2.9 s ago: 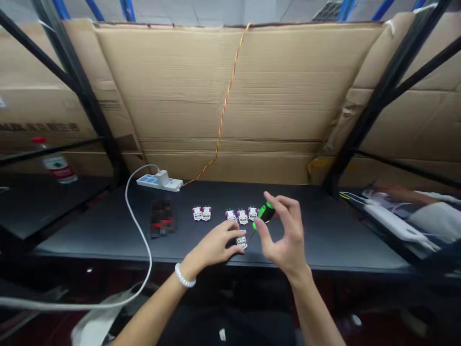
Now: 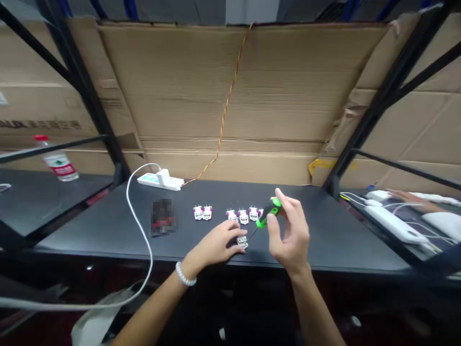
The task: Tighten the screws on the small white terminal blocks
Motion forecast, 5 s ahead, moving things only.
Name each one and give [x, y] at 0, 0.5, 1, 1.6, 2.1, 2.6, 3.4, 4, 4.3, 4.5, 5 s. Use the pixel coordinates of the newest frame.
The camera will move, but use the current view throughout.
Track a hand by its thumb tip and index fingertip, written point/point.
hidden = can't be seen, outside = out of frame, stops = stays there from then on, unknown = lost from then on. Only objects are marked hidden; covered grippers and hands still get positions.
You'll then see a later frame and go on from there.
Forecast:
green and black screwdriver: [266, 215] [267, 217] [268, 216] [283, 210] [298, 209] [318, 208] [271, 215] [269, 216] stops
left hand: [247, 251]/[249, 235] [247, 251]/[250, 235] [246, 251]/[249, 236] [250, 256]/[260, 243] [262, 248]/[267, 241] [261, 239]/[267, 229] [250, 251]/[257, 237] [250, 249]/[259, 240] stops
right hand: [271, 216]/[276, 189] [271, 216]/[275, 189] [273, 215]/[279, 189] [284, 208]/[291, 187] [301, 206]/[310, 185] [321, 204]/[333, 186] [273, 212]/[273, 195] [272, 213]/[274, 194] [272, 213]/[273, 195] [271, 216]/[269, 197] [269, 214]/[270, 199]

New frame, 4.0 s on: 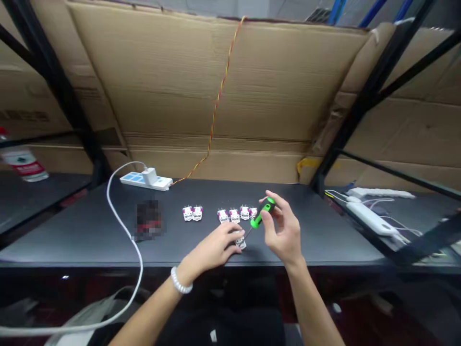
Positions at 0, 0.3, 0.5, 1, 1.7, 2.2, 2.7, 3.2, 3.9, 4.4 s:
right hand: [263, 212]/[265, 194] [263, 213]/[264, 194] [262, 216]/[260, 197] [261, 214]/[261, 199] [255, 219]/[258, 202] [262, 215]/[260, 196] [258, 215]/[259, 197] [261, 216]/[260, 196] [258, 218]/[259, 194] [254, 218]/[258, 198]

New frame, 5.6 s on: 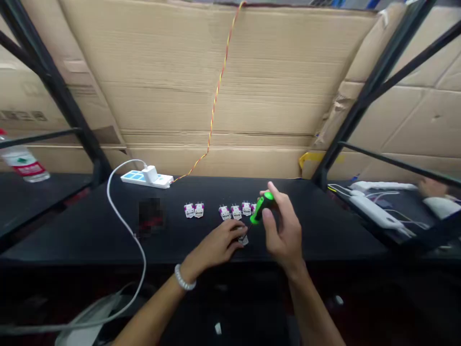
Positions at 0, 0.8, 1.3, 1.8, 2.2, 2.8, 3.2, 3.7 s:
green and black screwdriver: [259, 210] [259, 211] [259, 211] [259, 212] [261, 212] [281, 206] [290, 204] [309, 205]
left hand: [244, 244]/[251, 239] [244, 244]/[250, 240] [244, 245]/[251, 239] [244, 245]/[250, 239] [244, 244]/[251, 239] [243, 243]/[258, 240] [247, 239]/[257, 236] [252, 230]/[257, 231]
right hand: [265, 211]/[267, 184] [263, 211]/[265, 185] [264, 212]/[268, 184] [258, 211]/[264, 187] [260, 210]/[268, 186] [277, 201]/[290, 183] [286, 198]/[300, 182] [307, 197]/[323, 181]

